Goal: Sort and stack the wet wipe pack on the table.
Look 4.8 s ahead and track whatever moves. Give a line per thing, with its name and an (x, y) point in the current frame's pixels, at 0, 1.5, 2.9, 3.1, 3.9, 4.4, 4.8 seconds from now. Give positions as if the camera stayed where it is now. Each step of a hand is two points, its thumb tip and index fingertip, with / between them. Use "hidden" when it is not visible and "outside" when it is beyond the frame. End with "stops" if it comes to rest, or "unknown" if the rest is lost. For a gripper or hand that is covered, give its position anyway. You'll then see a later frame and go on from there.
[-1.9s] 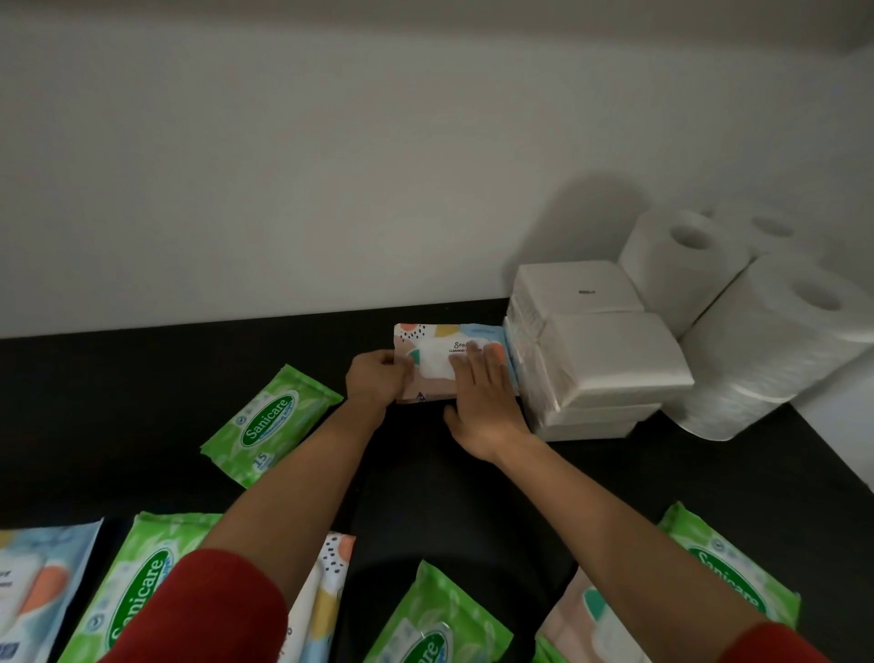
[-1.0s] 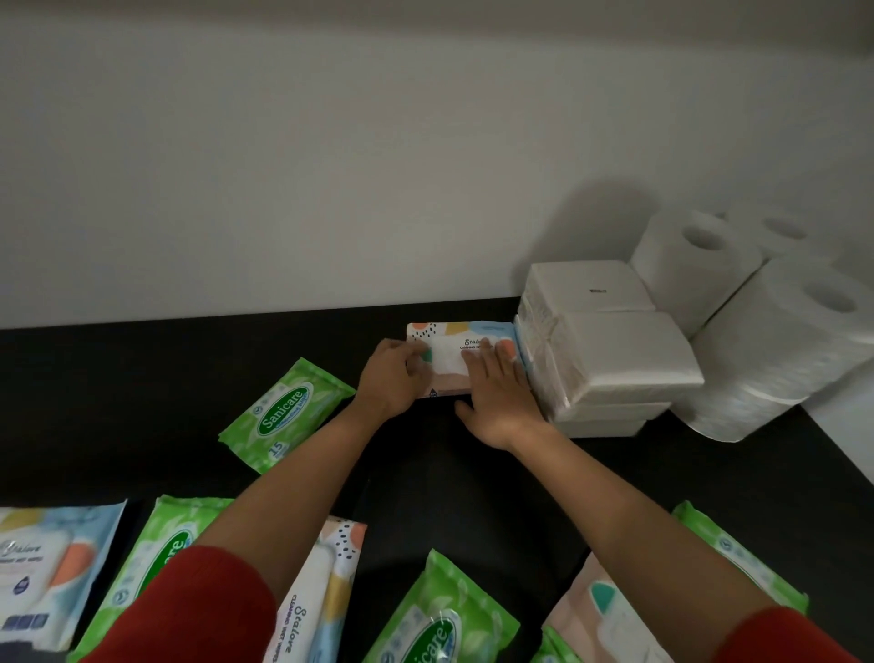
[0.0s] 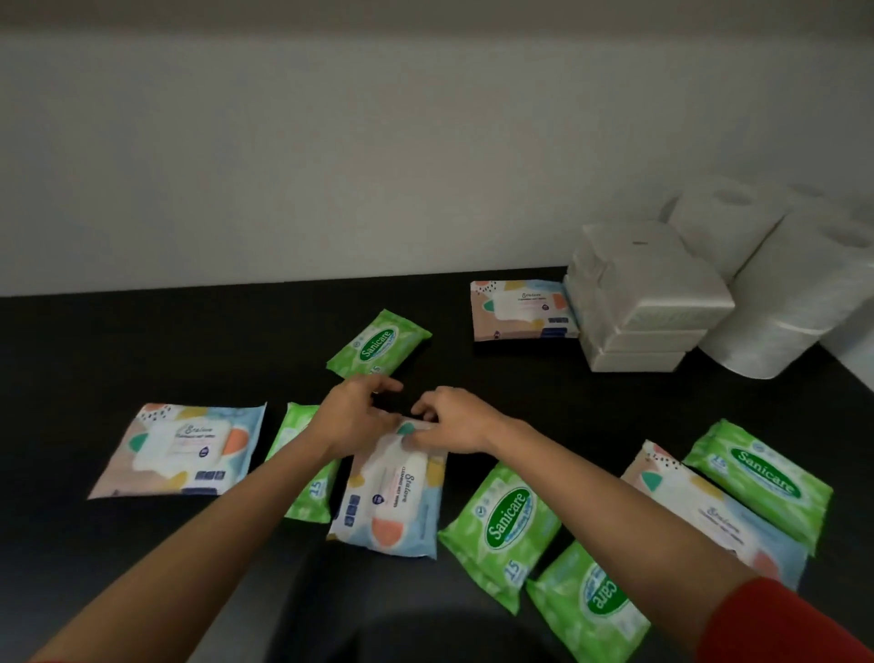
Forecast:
pastel wet wipe pack: (392, 489) (470, 378) (521, 300) (512, 282) (495, 307) (492, 288) (512, 290)
left hand: (401, 414)/(402, 381) (460, 372)/(458, 363) (492, 284)/(481, 283) (478, 288)/(476, 284) (484, 297)/(470, 233) (490, 278)/(488, 268) (502, 278)/(496, 283)
right hand: (402, 440)/(411, 409) (514, 341)/(502, 359) (514, 347)/(535, 288) (516, 309)/(540, 289) (501, 300)/(502, 282) (524, 290)/(535, 252) (503, 338)/(524, 287)

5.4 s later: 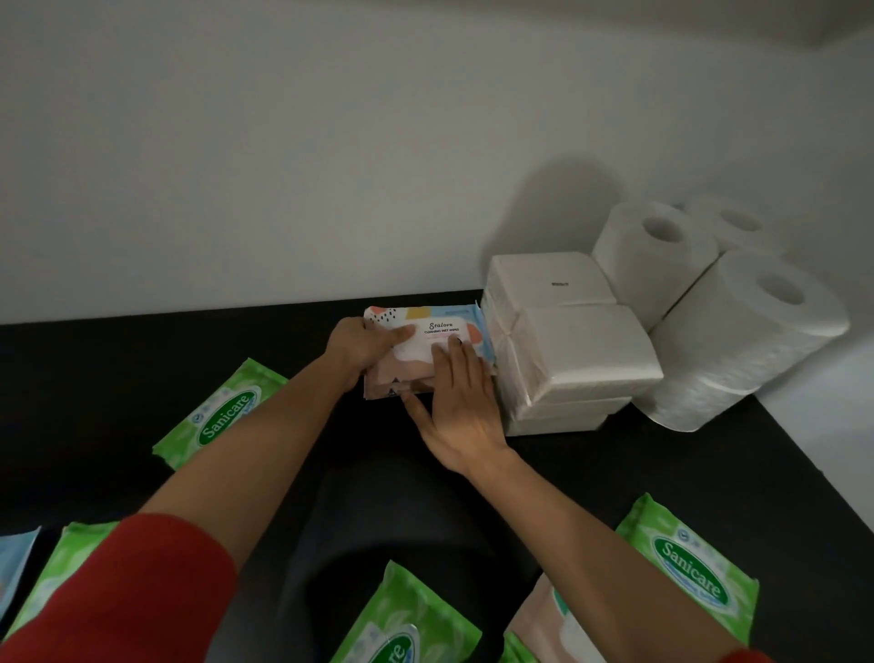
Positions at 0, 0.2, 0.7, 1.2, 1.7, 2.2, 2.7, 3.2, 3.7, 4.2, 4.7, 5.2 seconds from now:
pastel wet wipe pack: (11, 563) (11, 563) (11, 563) (11, 563) (11, 563) outside outside outside (206, 461) (382, 462) (425, 441) (433, 435)
left hand: (411, 327)/(385, 329) (386, 329)/(362, 317) (382, 333)/(356, 326) (331, 357)/(303, 343) (203, 458)/(175, 420) outside/(27, 531) outside outside (98, 443)/(80, 424) (321, 453)/(326, 453) (380, 450)/(366, 445) (380, 452)/(370, 443)
right hand: (405, 387)/(443, 332) (404, 383)/(440, 332) (402, 391)/(437, 336) (379, 397)/(413, 337) (236, 491)/(277, 416) (36, 590)/(74, 509) (33, 607)/(72, 527) (55, 628)/(77, 536) (142, 524)/(175, 486) (379, 472)/(401, 430) (404, 514)/(427, 437) (434, 473)/(432, 422)

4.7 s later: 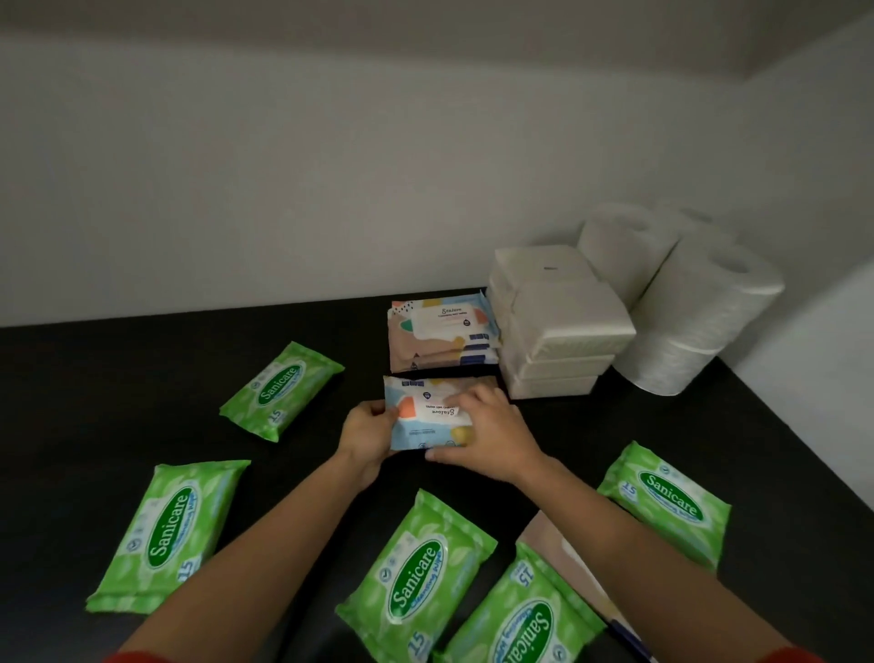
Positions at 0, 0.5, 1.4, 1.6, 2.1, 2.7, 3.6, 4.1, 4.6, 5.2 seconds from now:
pastel wet wipe pack: (440, 411) (447, 407) (449, 402) (447, 401) (450, 402) (438, 432) (429, 428) (434, 410) (446, 404) (449, 403)
left hand: (404, 404)/(391, 407) (404, 409)/(395, 404) (411, 394)/(394, 375) (430, 415)/(429, 380) (418, 401)/(382, 385) (413, 414)/(405, 399) (404, 423)/(396, 400) (394, 394)/(368, 382) (397, 388)/(389, 389) (404, 389)/(387, 386)
right hand: (427, 450)/(443, 394) (449, 423)/(446, 383) (454, 416)/(454, 379) (458, 416)/(466, 386) (465, 417)/(488, 389) (432, 410)/(457, 368) (445, 448)/(466, 467) (444, 443)/(436, 401) (458, 435)/(457, 392) (461, 432)/(462, 389)

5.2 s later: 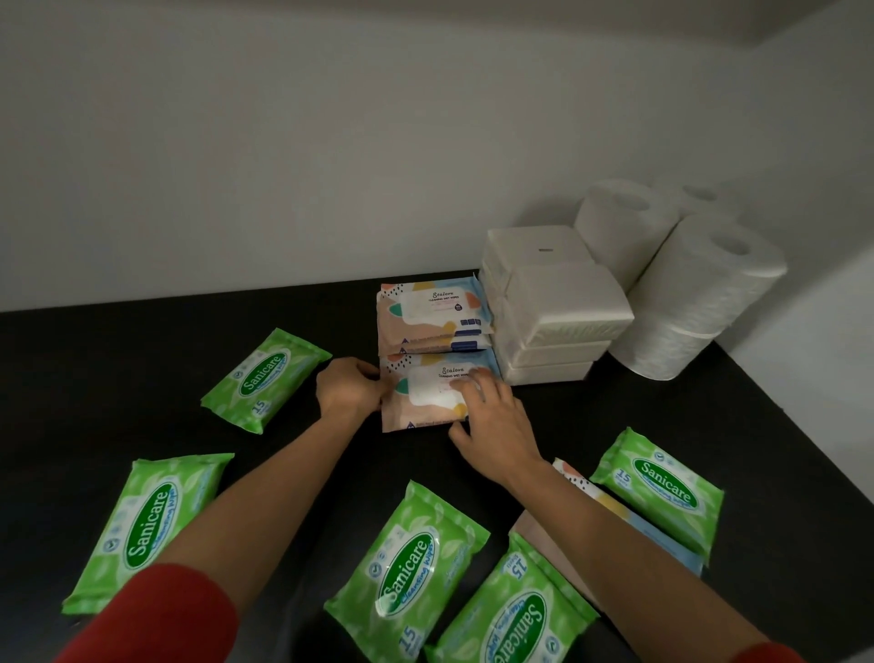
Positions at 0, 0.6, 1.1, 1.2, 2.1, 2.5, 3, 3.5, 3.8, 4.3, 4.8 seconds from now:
pastel wet wipe pack: (608, 526) (608, 526) (649, 603) (648, 597) (484, 435) (429, 396) (444, 385) stops
left hand: (393, 377)/(376, 374) (456, 406)/(440, 400) (549, 496)/(531, 464) (551, 501)/(533, 465) (453, 404)/(449, 397) (407, 375)/(399, 383) (422, 365)/(399, 373) (393, 366)/(378, 366) (394, 366)/(378, 367) (384, 375)/(366, 373) (385, 495)/(365, 467)
right hand: (452, 420)/(452, 376) (499, 436)/(506, 409) (547, 524)/(547, 440) (540, 513)/(544, 441) (447, 406)/(453, 364) (429, 430)/(429, 377) (453, 413)/(448, 372) (487, 426)/(455, 371) (470, 419)/(455, 370) (439, 422)/(437, 383) (396, 532)/(407, 465)

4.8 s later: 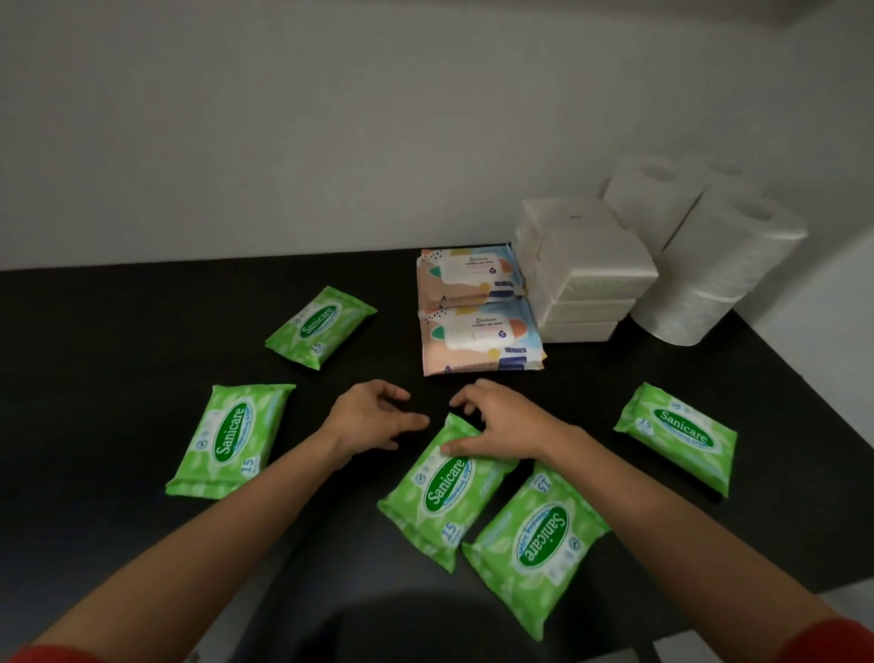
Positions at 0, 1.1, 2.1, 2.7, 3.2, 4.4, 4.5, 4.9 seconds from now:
green Sanicare wipe pack: (448, 485) (379, 386) (371, 299) (359, 301) (351, 295) (369, 283) (369, 282) (358, 277)
green Sanicare wipe pack: (320, 324) (320, 324) (316, 327) (275, 321) stops
left hand: (429, 420)/(410, 400) (357, 372)/(351, 361) (331, 328)/(322, 293) (303, 330)/(272, 291) (334, 301)/(315, 280) (351, 312)/(360, 276) (349, 314)/(361, 277) (336, 295)/(337, 269)
right hand: (439, 450)/(447, 401) (424, 336)/(418, 345) (396, 287)/(413, 269) (387, 290)/(395, 286) (362, 305)/(389, 287) (365, 330)/(384, 290) (364, 331)/(384, 290) (347, 324)/(359, 286)

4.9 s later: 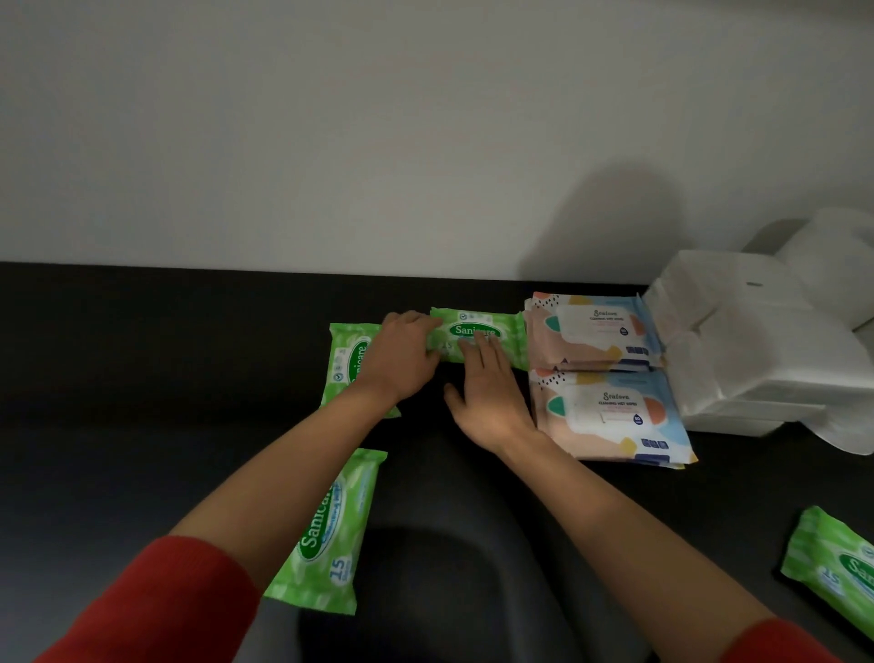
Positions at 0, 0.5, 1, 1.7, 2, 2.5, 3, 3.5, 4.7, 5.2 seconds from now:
green Sanicare wipe pack: (361, 364) (362, 367) (374, 367) (464, 324) (456, 312) (475, 328) (478, 330) (477, 330) (477, 348) (477, 348)
left hand: (437, 343)/(439, 310) (386, 362)/(335, 329) (376, 339)/(379, 353) (427, 326)/(436, 326) (423, 313)/(429, 309) (444, 313)/(440, 311) (448, 318)/(436, 318) (448, 318)/(431, 317) (334, 479)/(281, 429) (347, 478)/(331, 465)
right hand: (446, 379)/(463, 333) (384, 392)/(394, 365) (396, 359)/(425, 337) (472, 323)/(480, 321) (484, 334)/(517, 317) (465, 357)/(478, 316) (495, 364)/(483, 308) (497, 363)/(482, 309) (342, 493)/(363, 440) (356, 490)/(377, 439)

